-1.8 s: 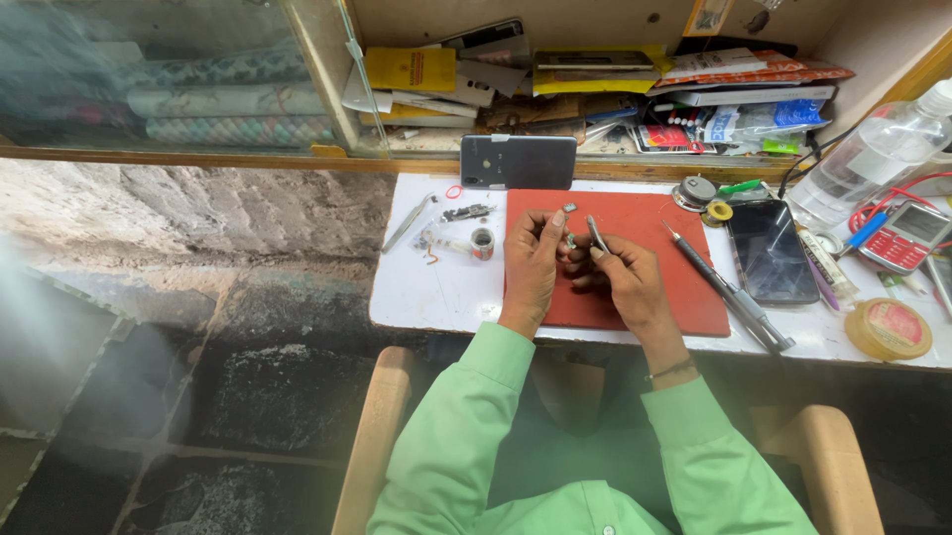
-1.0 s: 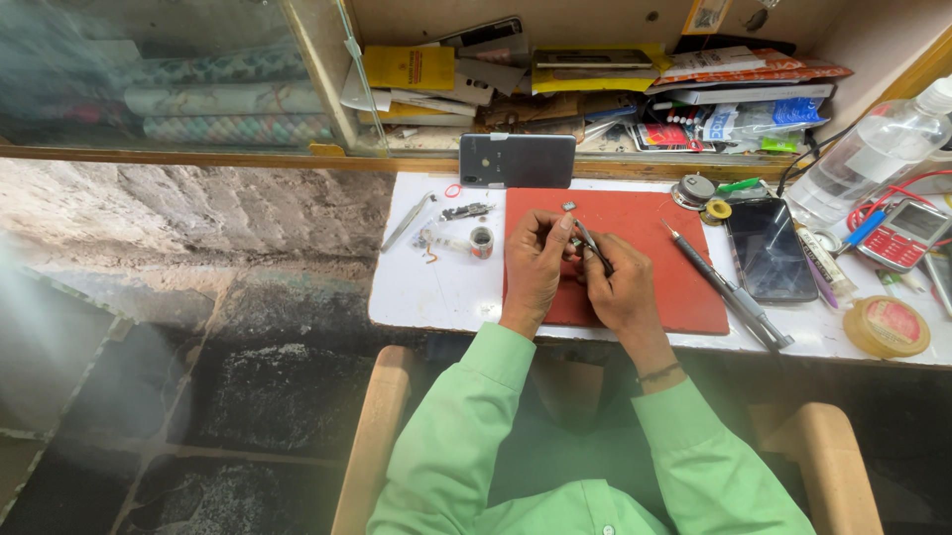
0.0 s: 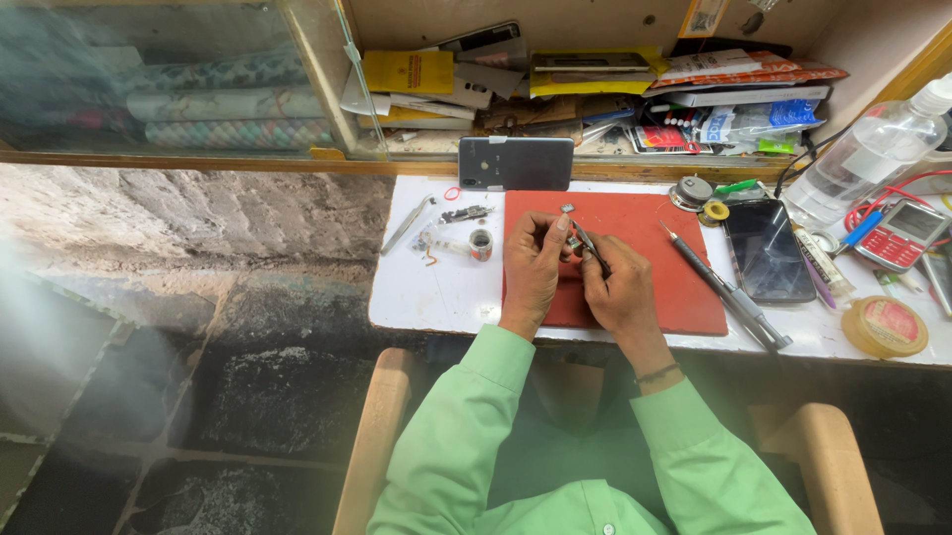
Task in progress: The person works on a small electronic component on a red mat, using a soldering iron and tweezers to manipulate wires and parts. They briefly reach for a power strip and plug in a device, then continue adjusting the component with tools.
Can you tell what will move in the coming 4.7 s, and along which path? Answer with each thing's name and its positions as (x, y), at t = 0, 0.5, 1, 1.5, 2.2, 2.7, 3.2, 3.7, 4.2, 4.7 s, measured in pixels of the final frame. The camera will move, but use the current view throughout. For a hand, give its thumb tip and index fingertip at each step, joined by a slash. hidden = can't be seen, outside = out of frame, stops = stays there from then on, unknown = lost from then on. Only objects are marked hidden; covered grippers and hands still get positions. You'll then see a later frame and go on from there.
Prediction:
small metal cutting pliers: (588, 244) (587, 244) (584, 241) (595, 242) (603, 246) stops
left hand: (562, 220)/(562, 228) (562, 221)/(564, 228) (565, 222)/(570, 229) (562, 221)/(565, 226) (565, 219)/(565, 223) (576, 226)/(576, 229) (579, 229)/(580, 230) (580, 229)/(580, 234) (578, 229)/(581, 234) (567, 222)/(569, 232)
right hand: (589, 250)/(581, 235) (587, 251)/(581, 237) (591, 240)/(586, 249) (591, 244)/(587, 247) (600, 244)/(594, 219) (601, 254)/(598, 218) (601, 254)/(600, 218) (600, 256)/(597, 222) (607, 255)/(602, 228) (603, 255)/(612, 255)

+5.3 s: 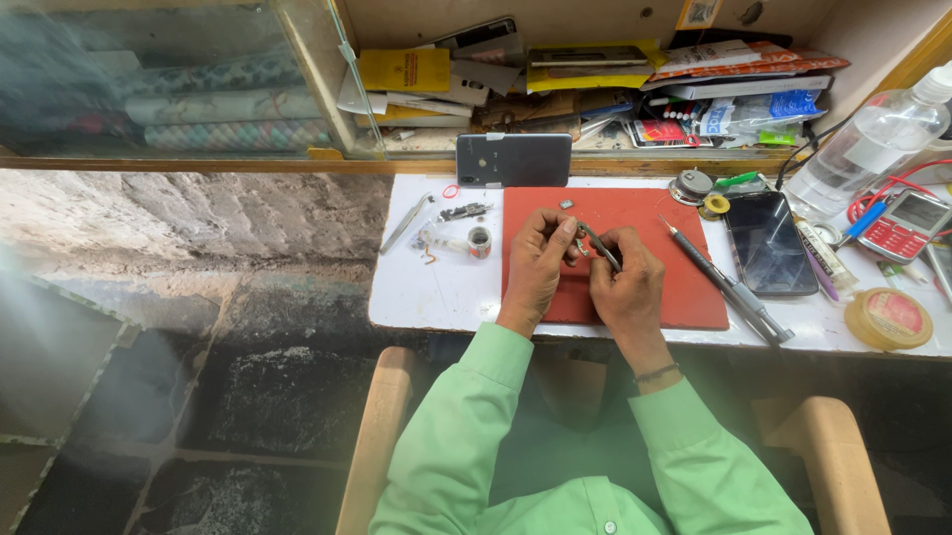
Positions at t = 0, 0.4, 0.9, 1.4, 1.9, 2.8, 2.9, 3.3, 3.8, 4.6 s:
small metal cutting pliers: (599, 247) (605, 247) (605, 247) (607, 249) (607, 248) (605, 251) (612, 247) (644, 197) (595, 185) (611, 200)
left hand: (570, 223)/(572, 227) (569, 221)/(572, 225) (571, 224)/(574, 228) (576, 227)/(579, 229) (580, 229)/(581, 236) (573, 228)/(576, 233) (566, 222)/(570, 228) (555, 214)/(561, 221) (547, 210)/(550, 216) (579, 228)/(581, 226)
right hand: (606, 253)/(604, 244) (612, 255)/(610, 244) (612, 256)/(610, 243) (614, 258)/(618, 245) (614, 254)/(608, 240) (609, 259)/(593, 246) (611, 257)/(596, 240) (643, 202)/(632, 203) (590, 192)/(604, 185) (626, 238)/(625, 232)

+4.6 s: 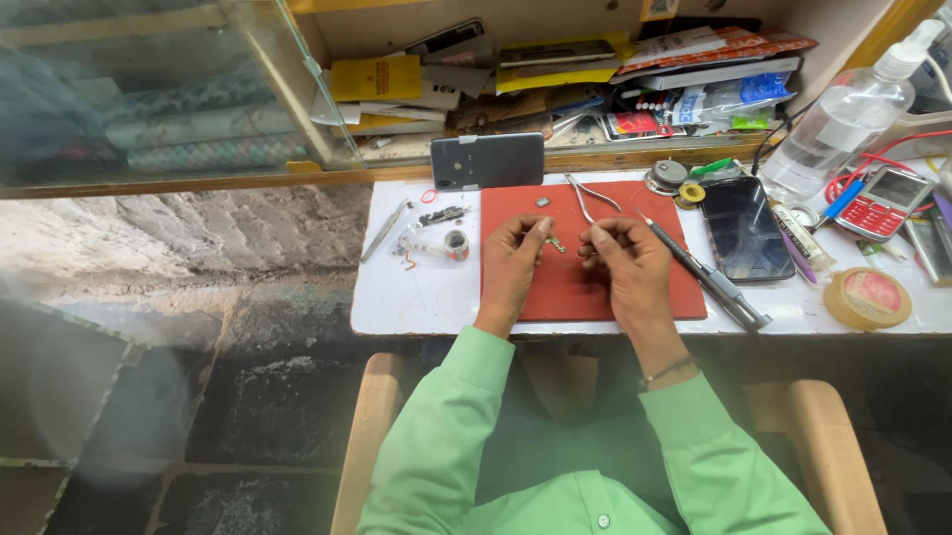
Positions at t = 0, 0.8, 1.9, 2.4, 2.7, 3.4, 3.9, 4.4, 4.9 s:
small green circuit board: (553, 242) (566, 235) (558, 218) (559, 218) (558, 219) (560, 219) (558, 226) (564, 232) (568, 234)
left hand: (550, 227)/(553, 225) (556, 223)/(559, 217) (545, 209)/(547, 206) (545, 209)/(547, 206) (545, 209)/(547, 206) (546, 210)/(549, 206) (551, 211)/(557, 204) (564, 217)/(569, 208) (567, 218)/(572, 209)
right hand: (596, 234)/(595, 228) (607, 244)/(604, 232) (601, 230)/(594, 217) (598, 232)/(592, 219) (597, 232)/(592, 220) (592, 230)/(588, 221) (589, 233)/(587, 220) (576, 241)/(585, 216) (581, 242)/(587, 214)

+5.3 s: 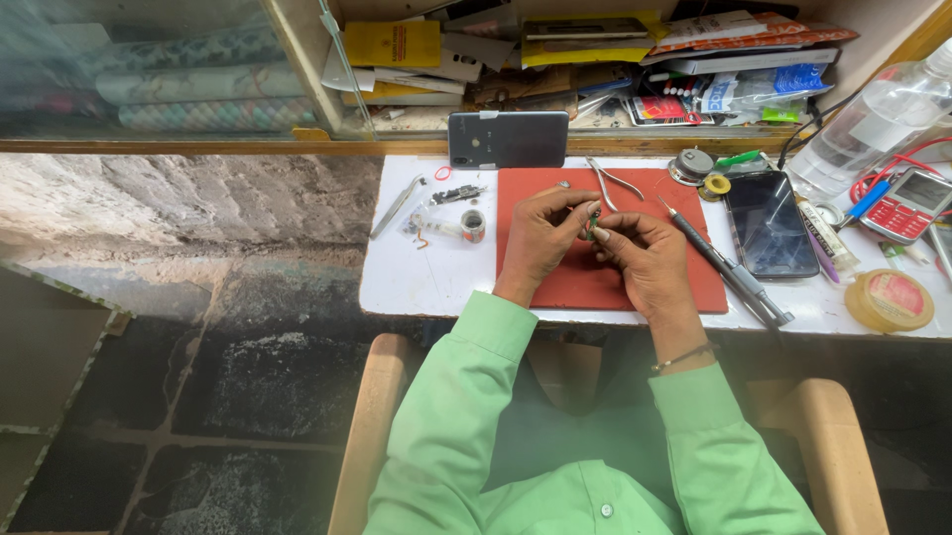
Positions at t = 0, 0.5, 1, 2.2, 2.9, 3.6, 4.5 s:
left hand: (593, 205)/(599, 195) (594, 205)/(597, 196) (595, 208)/(602, 200) (585, 201)/(588, 195) (597, 222)/(603, 213) (600, 223)/(603, 216) (593, 214)/(602, 208)
right hand: (602, 234)/(603, 223) (604, 234)/(605, 221) (606, 235)/(615, 209) (618, 232)/(619, 219) (617, 227)/(620, 211) outside (826, 93)/(852, 79)

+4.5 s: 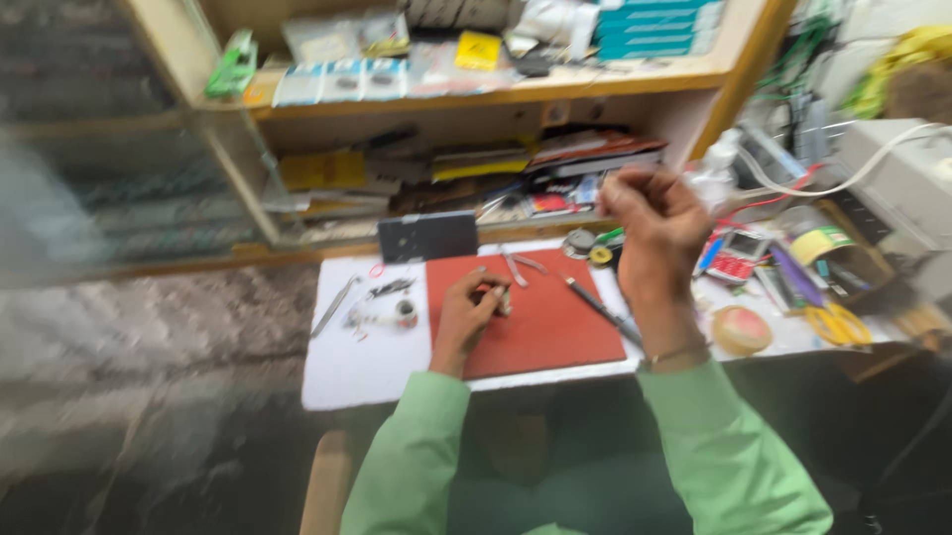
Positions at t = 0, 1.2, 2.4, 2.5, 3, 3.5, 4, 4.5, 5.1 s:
small green circuit board: (501, 302) (509, 310) (511, 308) (511, 308) (509, 314) (509, 314) (511, 316) (500, 311) (480, 318)
left hand: (501, 289)/(507, 284) (511, 296)/(508, 298) (511, 298)/(510, 299) (512, 298)/(511, 300) (511, 296)/(511, 297) (513, 298)/(512, 297) (519, 300)/(514, 301) (512, 311)/(508, 307) (500, 317)/(492, 312)
right hand: (617, 189)/(628, 180) (524, 296)/(531, 283) (524, 293)/(517, 296) (524, 293)/(518, 297) (526, 293)/(521, 298) (530, 293)/(525, 296) (530, 294)/(524, 303) (528, 306)/(521, 313) (550, 315)/(544, 321)

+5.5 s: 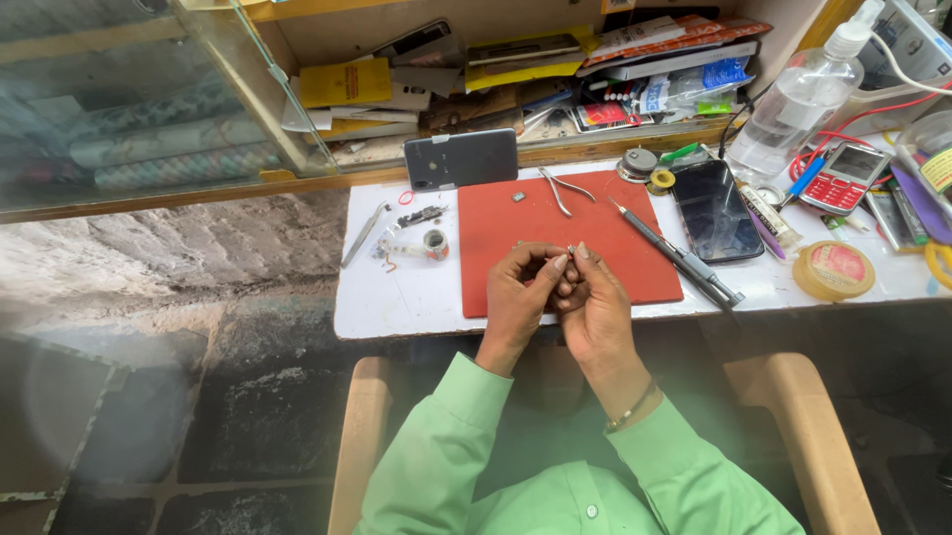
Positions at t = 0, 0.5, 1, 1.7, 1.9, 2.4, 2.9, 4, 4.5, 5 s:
black soldering iron: (656, 244) (656, 244) (653, 241) (655, 257) (650, 260) (616, 288) stops
left hand: (560, 257)/(563, 254) (558, 250)/(560, 253) (540, 235)/(543, 244) stops
right hand: (587, 250)/(580, 262) (576, 249)/(572, 259) (653, 245)/(669, 231) (651, 268)/(653, 232) (649, 262)/(635, 244) (595, 274)/(596, 257) (595, 270)/(593, 258) (594, 271)/(592, 260) (595, 269)/(593, 259) (599, 265)/(598, 253)

